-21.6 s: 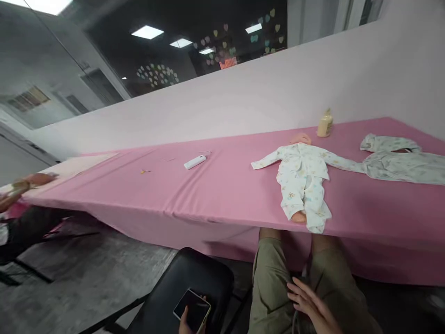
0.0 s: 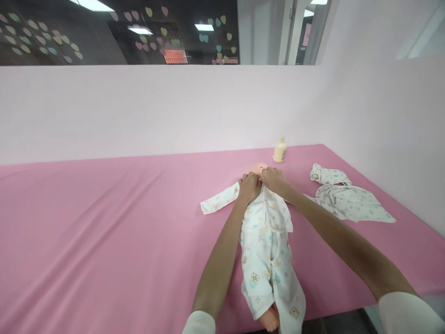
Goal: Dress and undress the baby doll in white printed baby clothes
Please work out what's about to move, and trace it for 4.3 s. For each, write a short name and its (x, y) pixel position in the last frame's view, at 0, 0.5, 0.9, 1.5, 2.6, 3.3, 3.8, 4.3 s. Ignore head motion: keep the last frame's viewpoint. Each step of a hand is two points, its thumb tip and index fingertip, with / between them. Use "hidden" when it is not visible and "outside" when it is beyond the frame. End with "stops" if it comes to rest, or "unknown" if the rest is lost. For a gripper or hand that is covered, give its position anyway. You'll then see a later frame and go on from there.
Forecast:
left hand: (260, 180)/(261, 182) (260, 184)/(262, 190) (253, 182)/(253, 183) (259, 192)/(262, 195) (253, 187)/(254, 192) (253, 197)/(259, 199) (258, 203)/(261, 208) (261, 198)/(264, 201)

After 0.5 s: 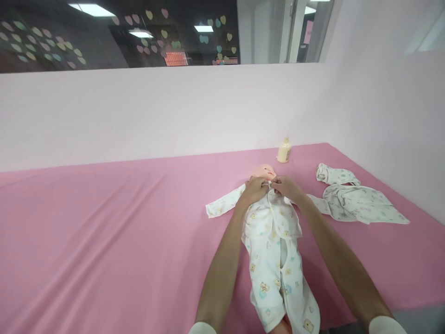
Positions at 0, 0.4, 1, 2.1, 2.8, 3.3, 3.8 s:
left hand: (266, 186)/(269, 192) (259, 184)/(259, 185) (266, 194)/(269, 197) (260, 190)/(260, 194) (260, 199)/(266, 201) (266, 206)/(268, 211) (269, 200)/(272, 203)

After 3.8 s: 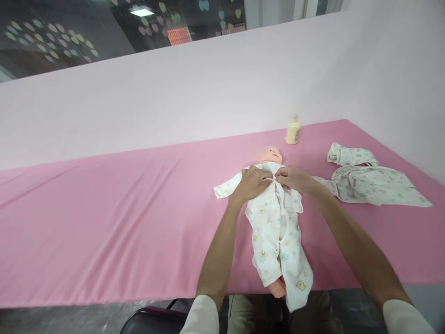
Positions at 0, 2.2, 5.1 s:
white printed baby shirt: (274, 188) (270, 183) (312, 182)
baby doll: (276, 210) (275, 210) (268, 205)
left hand: (268, 181)/(272, 184) (234, 173)/(234, 180) (287, 177)/(290, 170)
right hand: (278, 182)/(280, 184) (251, 181)/(244, 173) (377, 171)/(370, 171)

